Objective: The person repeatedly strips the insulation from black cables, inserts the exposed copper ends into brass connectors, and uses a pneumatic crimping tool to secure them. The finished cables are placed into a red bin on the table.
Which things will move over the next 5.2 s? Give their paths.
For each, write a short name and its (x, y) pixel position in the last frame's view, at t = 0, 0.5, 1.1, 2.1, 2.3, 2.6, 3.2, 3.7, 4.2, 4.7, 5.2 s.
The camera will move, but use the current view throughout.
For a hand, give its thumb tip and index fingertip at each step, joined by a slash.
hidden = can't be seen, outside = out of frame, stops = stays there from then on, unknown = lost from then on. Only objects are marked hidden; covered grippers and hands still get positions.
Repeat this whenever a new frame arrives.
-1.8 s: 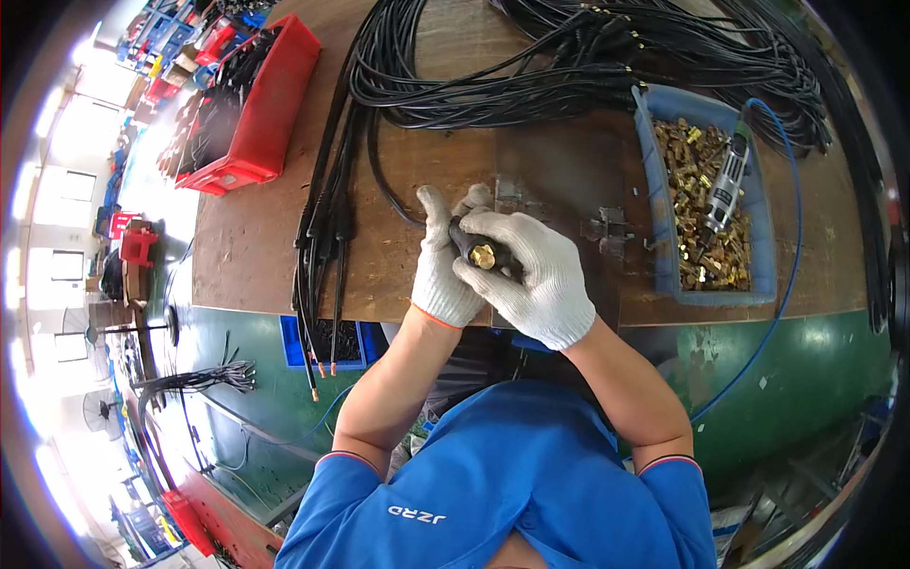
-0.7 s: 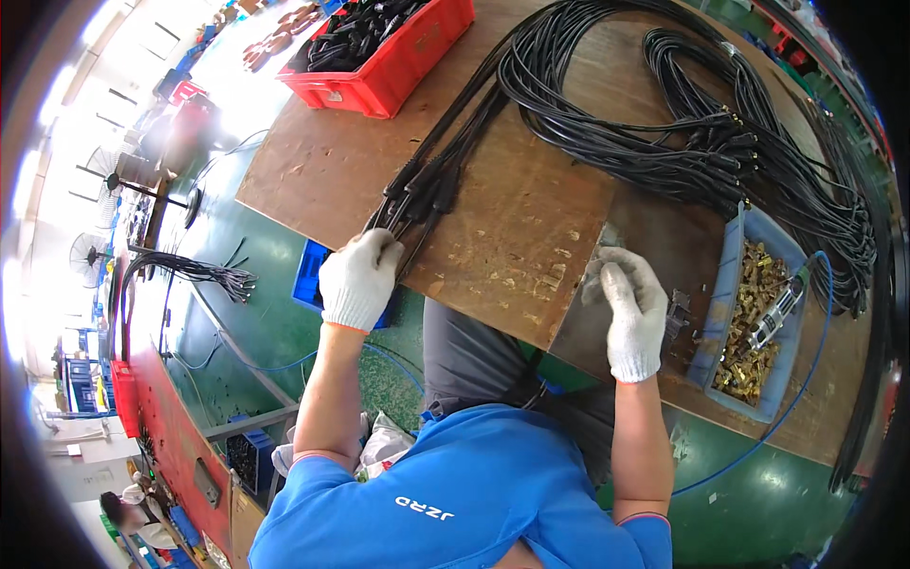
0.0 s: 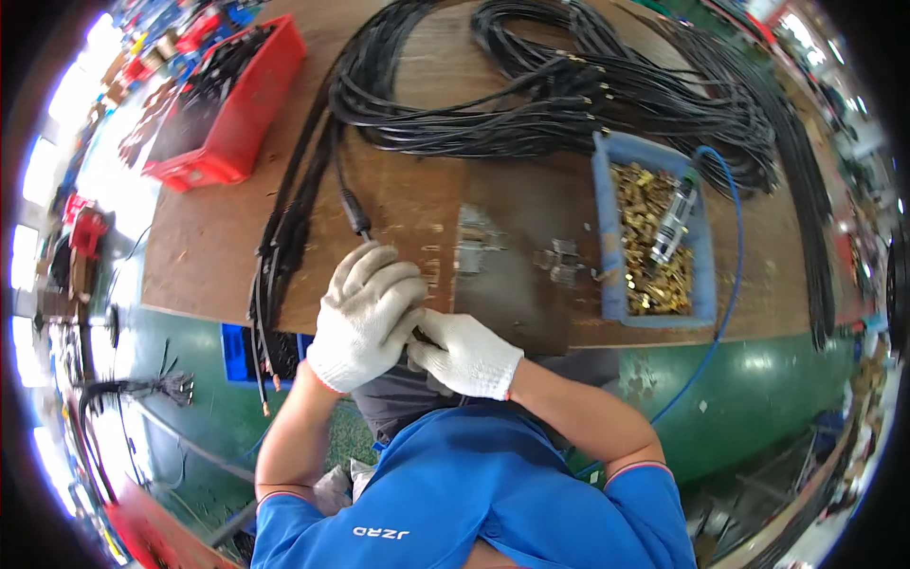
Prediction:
black cable with rubber sleeve: (355, 213) (335, 208) (335, 216) (325, 213) (322, 214) (322, 214) (314, 218) stops
brass connector: hidden hidden hidden (513, 235) (501, 231) (500, 230) (484, 243) (467, 236) stops
left hand: (413, 313)/(417, 291) (419, 282)/(442, 264) (443, 272)/(467, 250) (433, 254)/(469, 220) (435, 252)/(468, 219) (436, 251)/(471, 217) (441, 257)/(462, 234) (444, 246)/(449, 232) (447, 243)/(454, 231) (447, 245)/(460, 229) (450, 240)/(461, 229)
right hand: (411, 345)/(419, 336) (475, 299)/(491, 290) (684, 284)/(699, 276) (535, 235)/(522, 217) (522, 235)/(513, 216) (519, 238)/(514, 217) (495, 250)/(487, 231) (483, 242)/(477, 226) (478, 234)/(480, 225) stops

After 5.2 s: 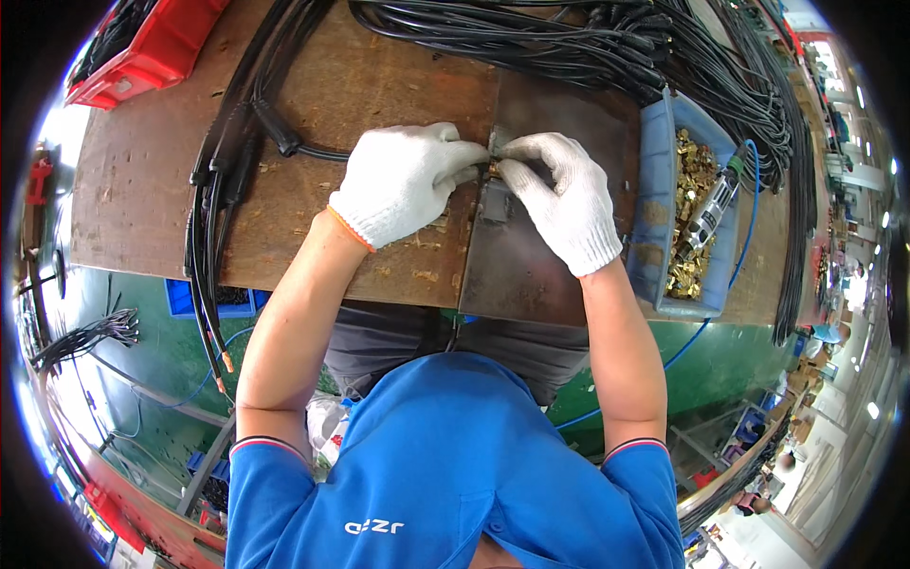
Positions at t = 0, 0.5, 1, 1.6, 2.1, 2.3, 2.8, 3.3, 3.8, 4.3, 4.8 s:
black cable with rubber sleeve: (276, 127) (276, 127) (273, 129) (275, 128) (275, 127) (276, 127) (277, 126) (284, 127) (298, 121) (309, 116) (346, 105)
brass connector: (493, 168) (505, 170) (503, 169) (505, 172) (504, 172) (502, 174) (500, 172) (513, 170) (539, 177) (545, 192) (615, 139)
pneumatic tool with blue hose: (711, 209) (719, 197) (783, 222) (631, 127) (610, 119) (605, 120) (599, 115) (758, 200) (735, 206) (713, 211) (713, 211)
left hand: (463, 168)/(480, 155) (468, 167)/(481, 155) (464, 167)/(474, 154) (466, 170)/(476, 156) (464, 168)/(478, 157) (461, 168)/(477, 155) (465, 163)/(477, 152) (473, 172)/(483, 154) (491, 188)/(501, 166) (501, 207)/(512, 182) (318, 69)/(353, 21)
right hand: (508, 169)/(511, 155) (694, 201)/(733, 188) (827, 214)/(807, 174) (616, 99)/(631, 56) (535, 138)/(552, 83) (520, 122)/(558, 93) (516, 117)/(542, 79) (774, 155)/(760, 159) (704, 159)/(714, 144) (557, 187)/(535, 180) (638, 134)/(613, 120)

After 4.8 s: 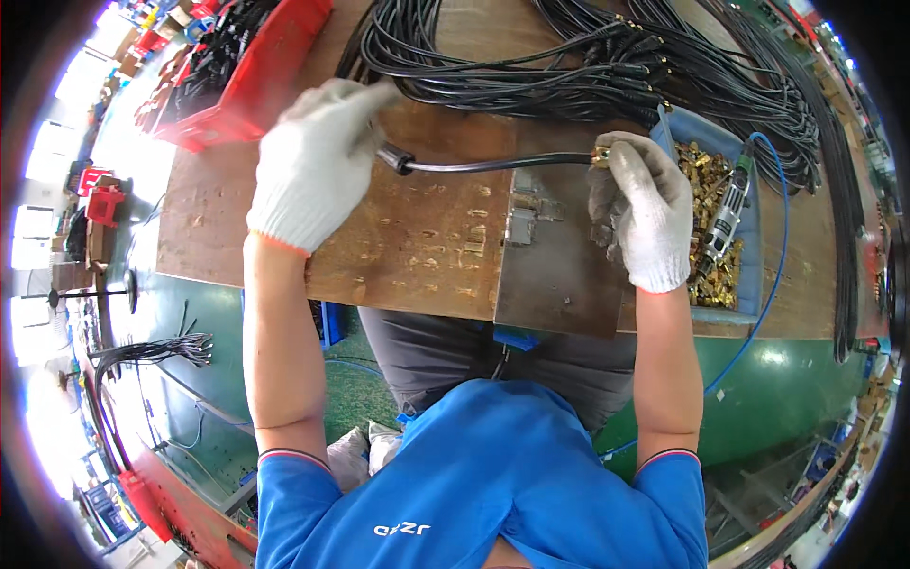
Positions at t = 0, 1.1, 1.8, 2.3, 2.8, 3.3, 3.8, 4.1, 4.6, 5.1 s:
black cable with rubber sleeve: (391, 156) (491, 205) (502, 219) (540, 123) (523, 104) (521, 123) (507, 194) (499, 226) (546, 136) hidden
brass connector: (600, 156) (534, 211) (529, 220) hidden hidden hidden (548, 216) (510, 238) (594, 134) hidden
left hand: (371, 132)/(390, 96) (492, 234)/(503, 185) (487, 237)/(519, 176) (514, 150)/(493, 133) (554, 106)/(562, 105) (548, 116)/(557, 130) (439, 126)/(502, 149) (453, 156)/(518, 173) (421, 162)/(519, 160) (345, 247)/(327, 232)
right hand: (615, 147)/(598, 142) (548, 224)/(550, 203) (538, 223)/(537, 206) (587, 119)/(563, 136) (545, 83)/(522, 94) (534, 102)/(519, 117) (512, 227)/(536, 172) (483, 244)/(503, 199) (557, 149)/(557, 120) (585, 177)/(570, 167)

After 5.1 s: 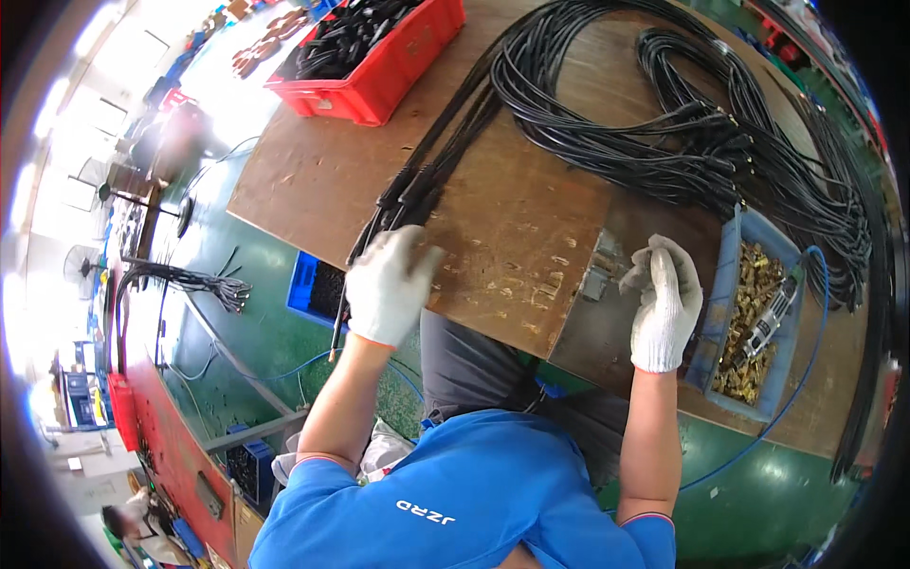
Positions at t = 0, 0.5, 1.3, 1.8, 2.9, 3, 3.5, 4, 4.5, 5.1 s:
black cable with rubber sleeve: hidden (417, 218) (512, 186) (505, 183) (496, 187) (495, 188) (494, 187) (496, 186) (492, 186) (478, 188)
brass connector: hidden hidden hidden hidden (715, 271) (679, 286) (651, 272) (640, 269) (638, 273) (607, 266)
left hand: (433, 252)/(419, 233) (412, 252)/(395, 253) (555, 287)/(586, 279) (582, 281)/(595, 270) (577, 267)/(619, 263) (575, 265)/(619, 260) (581, 262)/(626, 250) (575, 256)/(625, 245) (579, 263)/(627, 250) (585, 266)/(592, 255)
right hand: (661, 253)/(650, 240) (545, 304)/(540, 293) (582, 317)/(596, 320) (764, 247)/(775, 255) (727, 268)/(731, 237) (693, 281)/(694, 259) (669, 270)/(655, 255) (660, 270)/(642, 253) (657, 272)/(641, 258) (617, 268)/(615, 263)

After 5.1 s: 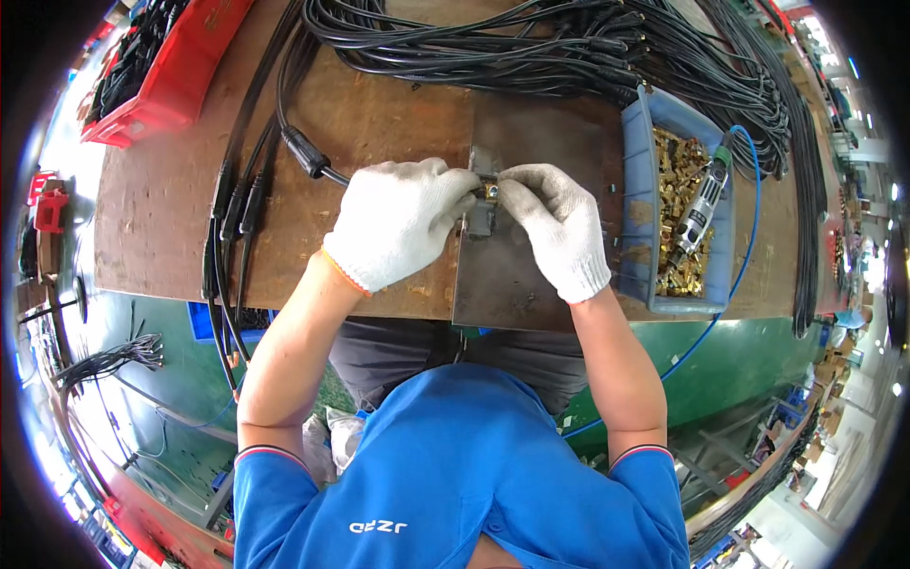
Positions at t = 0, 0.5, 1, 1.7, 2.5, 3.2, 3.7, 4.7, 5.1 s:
brass connector: (491, 191) (479, 185) (484, 186) (489, 186) (491, 189) (489, 191) (486, 188) (508, 177) (515, 191)
pneumatic tool with blue hose: (702, 208) (702, 208) (702, 208) (715, 201) (590, 134) (552, 122) (586, 138) (712, 204) (712, 204)
left hand: (463, 201)/(468, 185) (457, 190)/(463, 176) (461, 195)/(463, 179) (460, 186)/(460, 177) (459, 189)/(462, 176) (459, 191)/(463, 181) (451, 188)/(462, 173) (471, 186)/(474, 165) (474, 200)/(485, 173)
right hand: (504, 190)/(501, 185) (494, 182)/(500, 175) (497, 184)/(500, 175) (709, 186)/(729, 170) (582, 113)/(590, 77) (556, 93)/(514, 108) (500, 117)/(528, 78) (633, 154)/(622, 139) (527, 188)/(515, 174)

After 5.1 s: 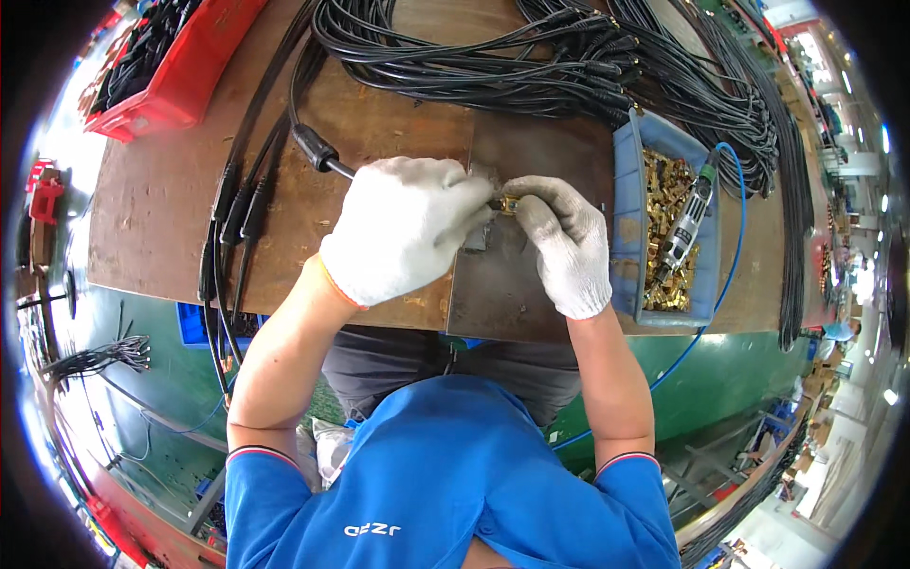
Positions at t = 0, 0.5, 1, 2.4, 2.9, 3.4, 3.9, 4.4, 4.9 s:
black cable with rubber sleeve: (314, 148) (339, 133) (405, 176) (434, 214) (445, 212) (470, 143) (493, 89) (494, 126) (437, 151)
brass connector: (506, 206) (556, 154) (513, 198) (474, 218) (476, 218) (509, 154) (508, 139) (495, 150) (482, 160)
left hand: (467, 215)/(479, 189) (342, 160)/(348, 101) (392, 199)/(408, 146) (432, 242)/(443, 194) (415, 227)/(449, 185) (453, 161)/(531, 83) (509, 32)/(531, 75) (526, 123)/(540, 125) (374, 84)/(428, 121)
right hand: (518, 204)/(506, 190) (573, 146)/(553, 138) (516, 216)/(518, 181) (488, 230)/(488, 209) (490, 221)/(488, 207) (485, 138)/(477, 137) (558, 91)/(523, 89) (516, 101)/(487, 102) (523, 158)/(527, 136)

